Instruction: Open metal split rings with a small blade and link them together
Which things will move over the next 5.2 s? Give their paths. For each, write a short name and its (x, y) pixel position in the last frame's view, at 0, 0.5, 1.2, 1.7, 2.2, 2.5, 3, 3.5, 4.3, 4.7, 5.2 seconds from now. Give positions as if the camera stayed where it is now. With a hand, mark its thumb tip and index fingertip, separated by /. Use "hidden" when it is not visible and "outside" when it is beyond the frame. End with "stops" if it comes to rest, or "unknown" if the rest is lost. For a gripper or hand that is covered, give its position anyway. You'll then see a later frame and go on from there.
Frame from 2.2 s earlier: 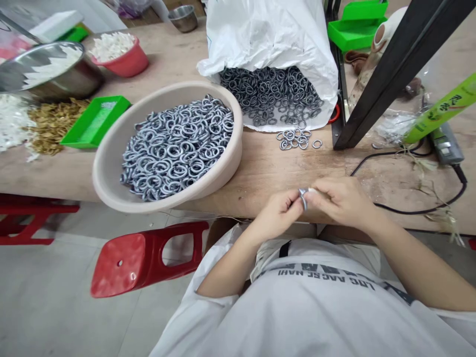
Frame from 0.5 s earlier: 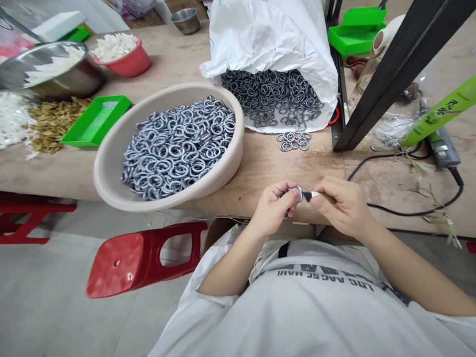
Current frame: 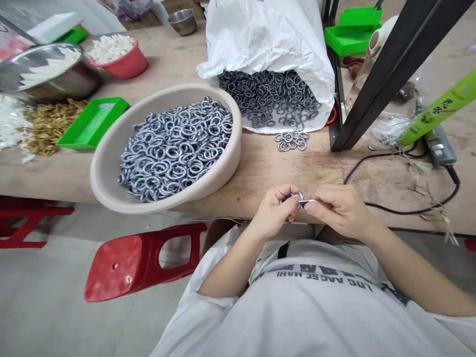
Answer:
small blade with cream handle: (308, 201) (308, 146) (316, 175) (316, 179) (319, 174) (306, 186) (317, 169) (323, 178) (311, 190) (317, 171) (306, 195)
metal split ring: hidden hidden (293, 171) (299, 180) (294, 178) (296, 178) (304, 187) (307, 189) (302, 184) (310, 196) (301, 189)
left hand: (304, 198)/(300, 204) (187, 145)/(181, 130) (296, 174)/(300, 170) (296, 178)/(303, 181) (296, 178)/(298, 179) (297, 179)/(298, 178) (307, 189)/(304, 184) (309, 195)/(304, 193) (308, 193)/(302, 194) (314, 203)/(308, 204) (308, 201)/(302, 202)
right hand: (307, 205)/(323, 215) (302, 152)/(305, 146) (301, 178)/(302, 173) (307, 180)/(303, 176) (309, 178)/(308, 183) (303, 191)/(311, 198) (312, 172)/(312, 177) (306, 185)/(306, 182) (313, 197)/(319, 203) (317, 178)/(322, 190) (306, 197)/(322, 208)

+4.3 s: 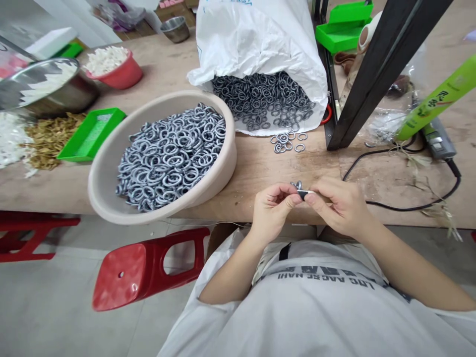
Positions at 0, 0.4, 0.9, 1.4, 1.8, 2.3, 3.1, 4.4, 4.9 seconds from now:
small blade with cream handle: (306, 192) (313, 172) (302, 198) (302, 150) (303, 151) (300, 180) (299, 195) (294, 137) (303, 166)
metal split ring: (297, 186) (306, 199) (296, 192) hidden hidden hidden hidden hidden hidden
metal split ring: hidden hidden hidden hidden hidden (288, 184) (292, 190) (187, 170) hidden
left hand: (303, 196)/(298, 196) (309, 206)/(304, 207) (303, 204)/(298, 205) (193, 163)/(168, 147) (282, 180)/(286, 180) (287, 184)/(289, 187) (293, 198)/(295, 197) (197, 187)/(175, 164) (284, 184)/(286, 181)
right hand: (308, 200)/(315, 205) (312, 179)/(319, 191) (302, 200)/(318, 210) (299, 156)/(300, 147) (301, 153)/(301, 145) (290, 186)/(294, 183) (296, 202)/(313, 210) (291, 142)/(293, 140) (290, 167)/(290, 170)

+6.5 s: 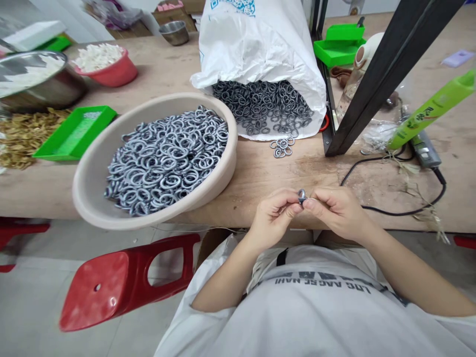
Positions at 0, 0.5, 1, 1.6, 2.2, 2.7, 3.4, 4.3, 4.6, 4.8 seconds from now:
small blade with cream handle: (305, 201) (288, 147) (303, 164) (311, 162) (323, 154) (302, 167) (307, 156) (300, 151) (300, 148) (292, 155)
handful of metal rings: hidden hidden hidden (297, 157) (304, 164) (299, 163) (284, 153) (291, 163) (291, 161) (283, 155)
right hand: (306, 198)/(325, 210) (280, 152)/(284, 143) (296, 169)/(295, 154) (303, 164)/(301, 156) (310, 158)/(308, 163) (301, 171)/(303, 174) (301, 157)/(305, 155) (288, 156)/(289, 156) (290, 151)/(289, 155) (291, 156)/(291, 163)

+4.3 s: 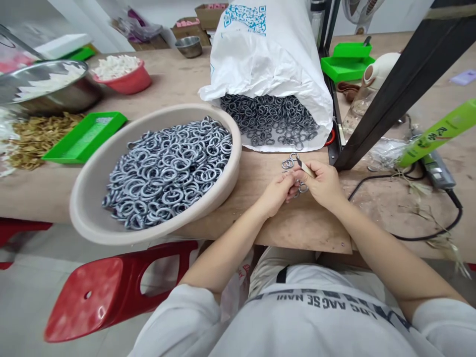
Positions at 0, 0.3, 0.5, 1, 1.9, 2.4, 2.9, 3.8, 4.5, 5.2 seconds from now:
small blade with cream handle: (306, 168) (307, 164) (297, 172) (307, 158) (305, 166) (294, 177) (300, 158) (307, 162) (288, 172) (306, 161)
handful of metal rings: (296, 179) (296, 177) (288, 171) (293, 180) (289, 184) (286, 180) (284, 175) (288, 177) (284, 172) (281, 179)
left hand: (300, 171)/(295, 184) (297, 170)/(293, 183) (292, 168)/(288, 180) (296, 172)/(290, 184) (296, 169)/(296, 184) (292, 173)/(288, 181) (290, 170)/(287, 179) (291, 164)/(288, 181) (287, 163)/(283, 178) (283, 163)/(289, 170)
right hand: (294, 173)/(294, 172) (296, 168)/(294, 171) (296, 173)/(297, 180) (303, 163)/(303, 172) (297, 168)/(296, 173) (296, 176)/(295, 185) (300, 157)/(301, 166) (294, 166)/(294, 171) (286, 175)/(292, 184) (291, 163)/(294, 164)

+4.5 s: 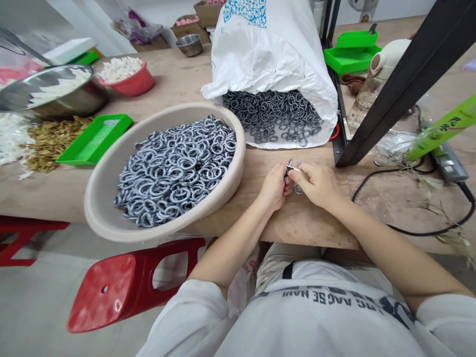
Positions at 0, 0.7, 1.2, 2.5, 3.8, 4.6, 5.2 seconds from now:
small blade with cream handle: (293, 169) (310, 156) (310, 158) (295, 170) (295, 172) (308, 165) (302, 172)
handful of metal rings: (289, 169) (286, 175) (294, 174) (274, 169) (290, 177) (287, 187) (288, 177)
left hand: (292, 159)/(288, 174) (288, 160)/(294, 166) (295, 162)/(295, 179) (273, 156)/(279, 153) (292, 159)/(291, 179) (293, 161)/(296, 180) (292, 160)/(290, 178)
right hand: (291, 171)/(297, 181) (296, 159)/(299, 160) (297, 159)/(300, 167) (291, 176)/(295, 172) (295, 170)/(299, 182) (297, 169)/(301, 169) (295, 173)/(296, 175)

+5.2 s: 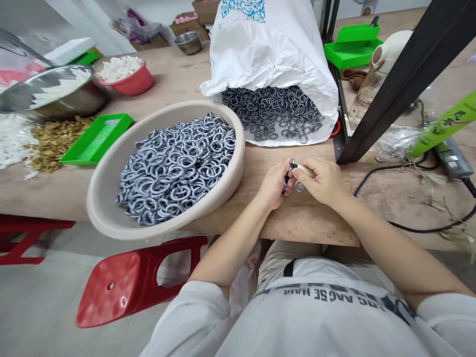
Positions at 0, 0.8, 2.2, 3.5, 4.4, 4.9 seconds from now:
small blade with cream handle: (302, 169) (301, 179) (299, 169) (303, 160) (295, 172) (322, 169)
handful of metal rings: (288, 175) (272, 168) (289, 178) (291, 181) (287, 178) (287, 176)
left hand: (292, 157)/(290, 176) (273, 150)/(277, 150) (297, 167)/(292, 172) (300, 162)/(299, 175) (294, 166)/(291, 176) (292, 164)/(298, 160)
right hand: (295, 170)/(296, 172) (296, 189)/(302, 179) (294, 173)/(297, 177) (293, 160)/(297, 161) (296, 169)/(300, 177) (315, 174)/(320, 166)

